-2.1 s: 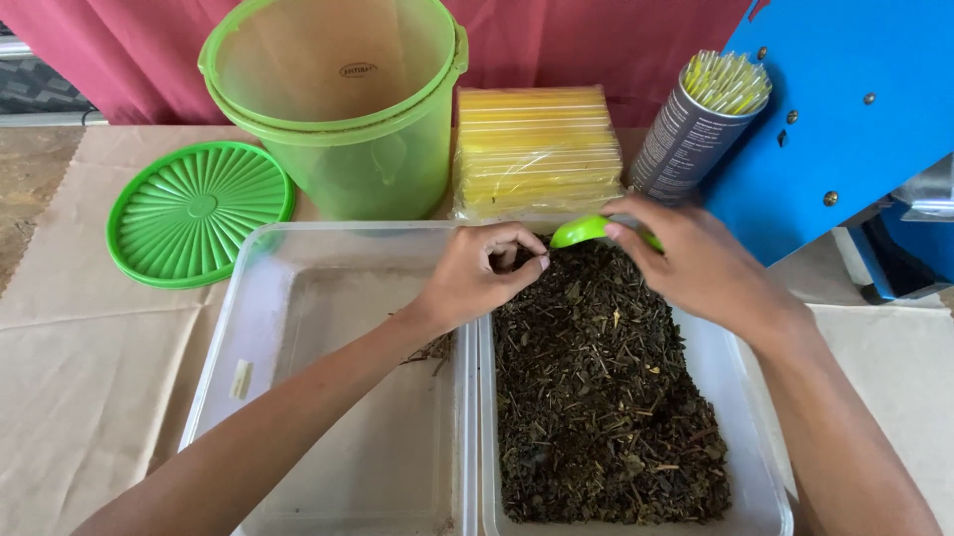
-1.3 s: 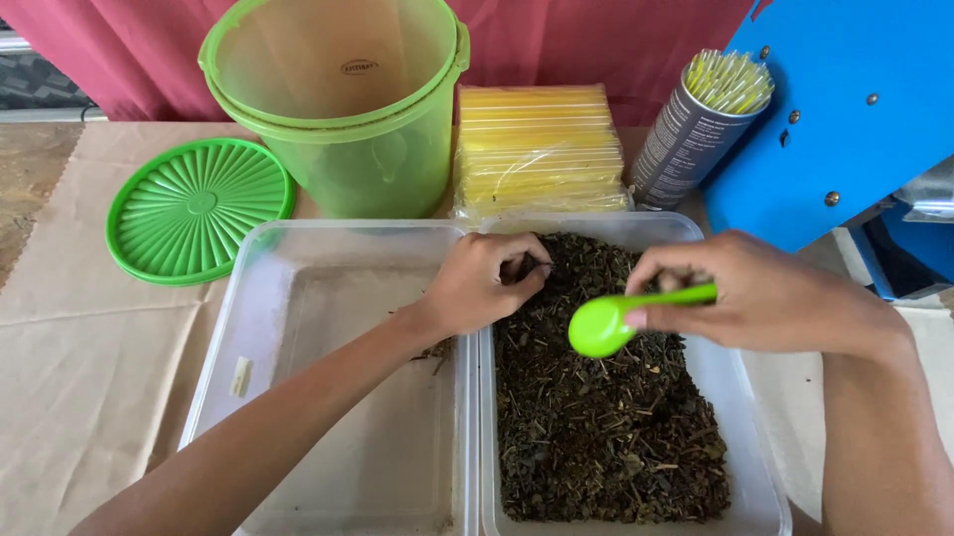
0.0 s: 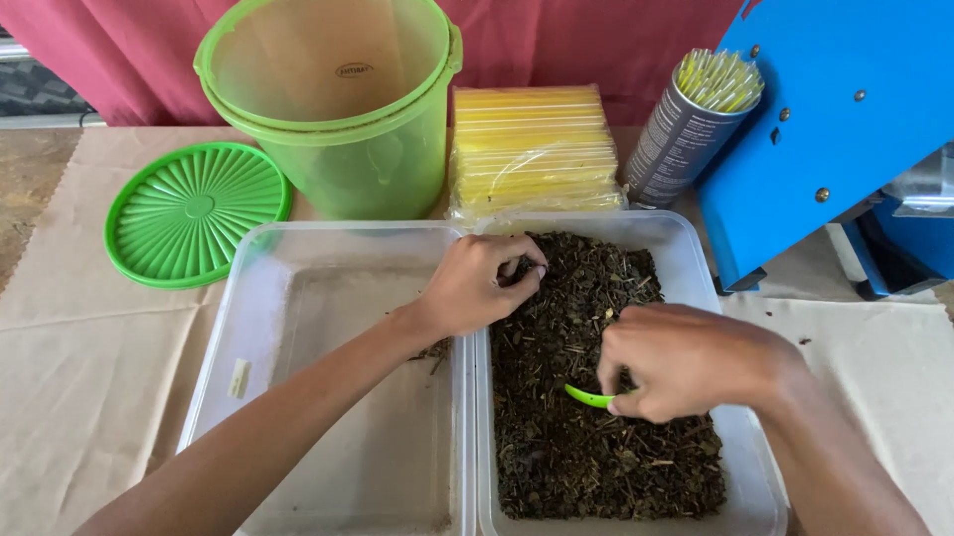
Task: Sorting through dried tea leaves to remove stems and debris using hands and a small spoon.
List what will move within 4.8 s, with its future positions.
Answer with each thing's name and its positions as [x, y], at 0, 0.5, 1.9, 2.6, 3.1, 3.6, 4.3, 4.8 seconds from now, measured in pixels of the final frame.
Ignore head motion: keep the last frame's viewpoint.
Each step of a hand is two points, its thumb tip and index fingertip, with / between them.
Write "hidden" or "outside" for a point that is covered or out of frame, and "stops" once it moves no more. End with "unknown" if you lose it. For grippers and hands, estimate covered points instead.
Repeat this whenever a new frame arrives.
small green plastic spoon: [601, 399] [597, 379] [616, 281] [676, 256] [680, 265] [675, 282] [632, 292] [665, 239]
right hand: [614, 408]/[614, 412] [588, 366]/[628, 385] [618, 285]/[612, 284] [663, 267]/[675, 261] [677, 244]/[673, 243] [655, 245]/[691, 267] [615, 252]/[628, 287] [662, 214]/[683, 235]

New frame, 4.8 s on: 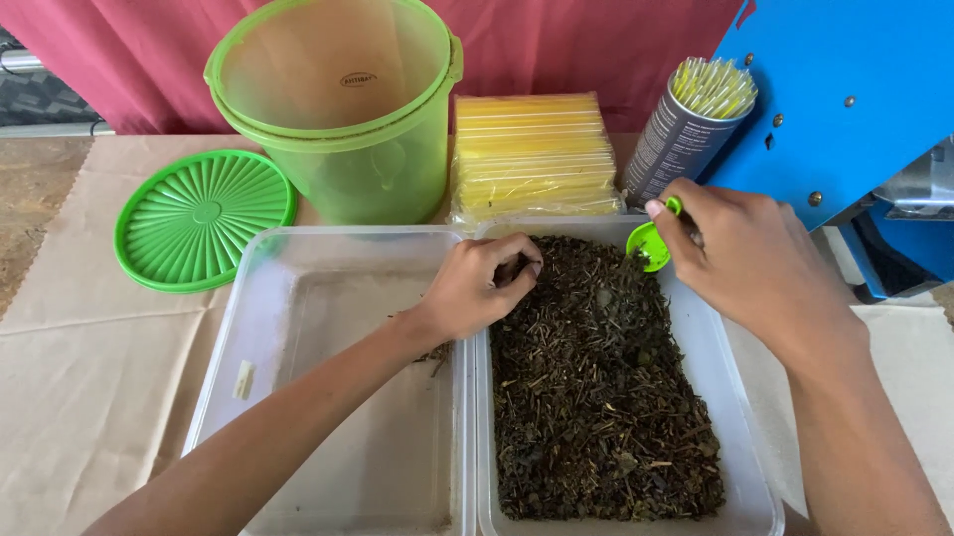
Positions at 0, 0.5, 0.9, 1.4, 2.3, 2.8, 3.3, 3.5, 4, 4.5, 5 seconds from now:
small green plastic spoon: [653, 238] [637, 284] [636, 264] stops
right hand: [659, 218]/[679, 239] [617, 259]/[633, 273] [617, 309]/[604, 289] [600, 328]/[589, 313] [608, 265]/[593, 252] [600, 282]/[585, 268] [556, 383]/[545, 299] [560, 382]/[541, 327] [598, 295]/[574, 270] [596, 303]/[589, 288] [572, 295]/[615, 303]

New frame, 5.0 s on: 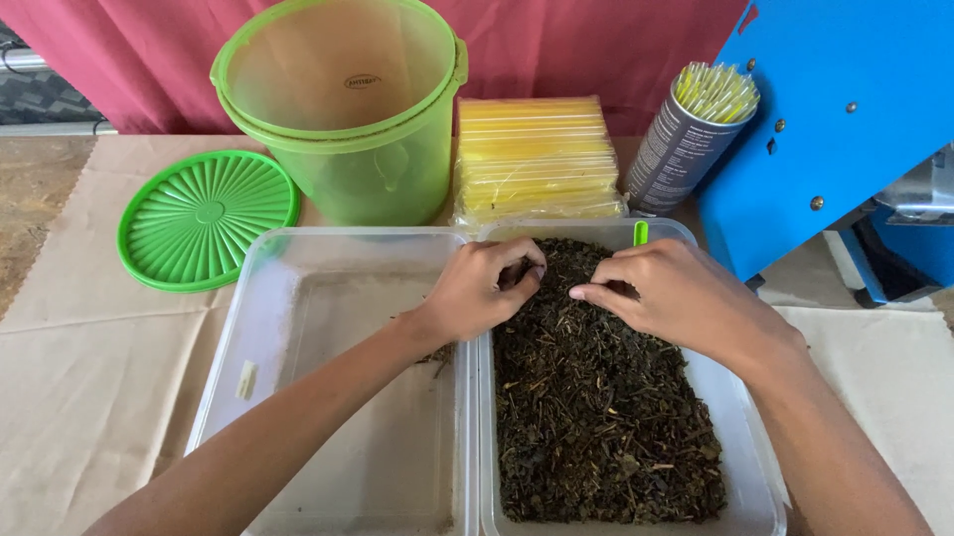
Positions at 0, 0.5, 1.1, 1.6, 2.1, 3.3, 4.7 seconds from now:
right hand: [575, 297]/[618, 305] [595, 374]/[551, 286] [610, 277]/[574, 255] [588, 287]/[589, 279] [613, 283]/[577, 258] [604, 289]/[586, 274] [611, 277]/[607, 267]

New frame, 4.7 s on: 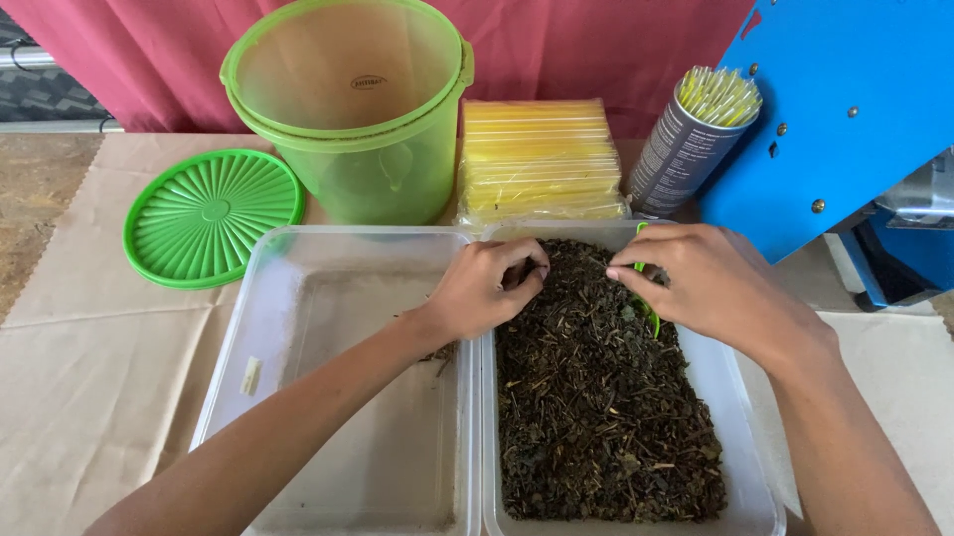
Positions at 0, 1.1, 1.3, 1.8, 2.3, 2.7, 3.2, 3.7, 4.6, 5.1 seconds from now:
right hand: [614, 277]/[611, 268] [627, 401]/[629, 416] [632, 390]/[621, 396] [596, 312]/[580, 311] [630, 375]/[627, 375] [595, 348]/[593, 353] [611, 316]/[591, 315] [611, 299]/[594, 295] [577, 295]/[565, 266] [581, 278]/[567, 266]

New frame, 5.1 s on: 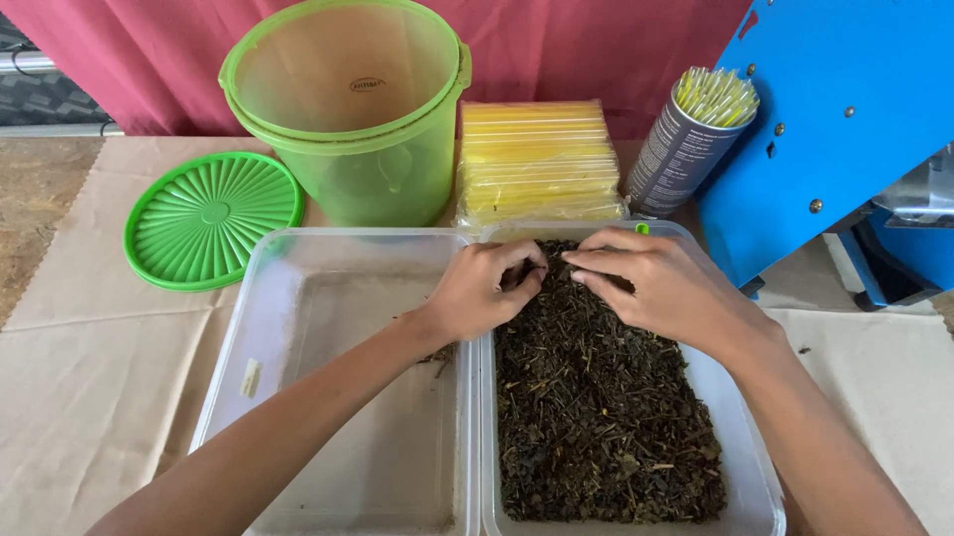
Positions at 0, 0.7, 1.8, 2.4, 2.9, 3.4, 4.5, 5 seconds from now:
left hand: [543, 273]/[545, 271] [542, 275]/[545, 274] [552, 272]/[561, 264] [555, 278]/[561, 268] [557, 275]/[565, 262] [555, 279]/[562, 267] [558, 266]/[566, 258] [556, 267]/[564, 254]
right hand: [579, 279]/[565, 267] [593, 275]/[576, 266] [591, 255]/[580, 260] [581, 269]/[573, 276] [575, 278]/[568, 275] [573, 283]/[556, 276] [571, 274]/[566, 271] [577, 268]/[574, 264]

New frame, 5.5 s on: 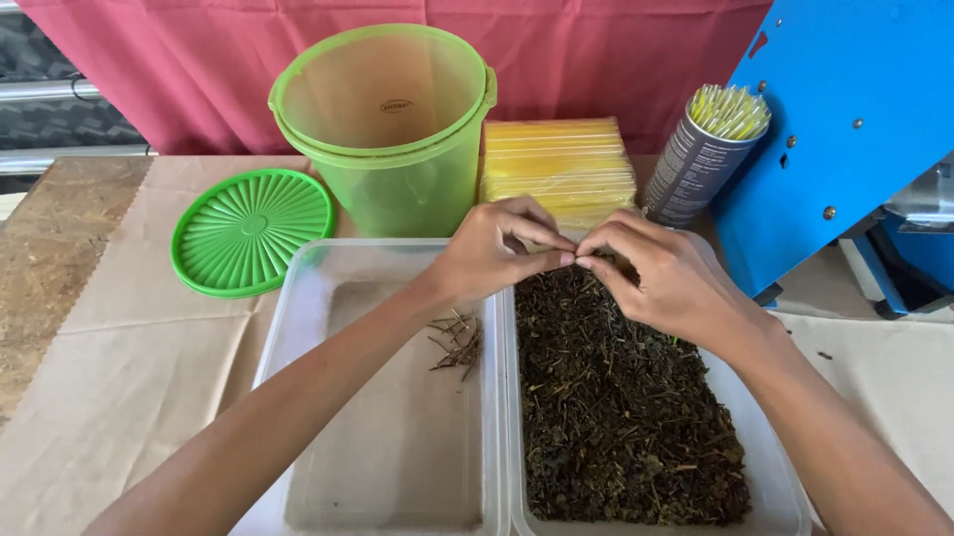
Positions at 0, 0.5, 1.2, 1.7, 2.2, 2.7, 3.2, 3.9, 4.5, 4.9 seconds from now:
small green plastic spoon: [658, 246] [658, 246] [658, 246] [658, 246] [669, 289] [659, 268] [668, 279] [646, 323] [690, 399] [665, 440]
left hand: [571, 261]/[575, 240] [461, 320]/[472, 308] [478, 316]/[480, 308] [584, 292]/[580, 286] [606, 304]/[585, 284] [571, 271]/[568, 284] [572, 257]/[565, 279] [570, 278]/[573, 277] stops
right hand: [589, 262]/[586, 259] [478, 323]/[475, 317] [505, 324]/[485, 318] [597, 277]/[590, 265] [631, 258]/[679, 281] [634, 254]/[665, 265] [637, 270]/[660, 278] [618, 293]/[616, 299] [647, 378]/[669, 390] [637, 446]/[650, 432]

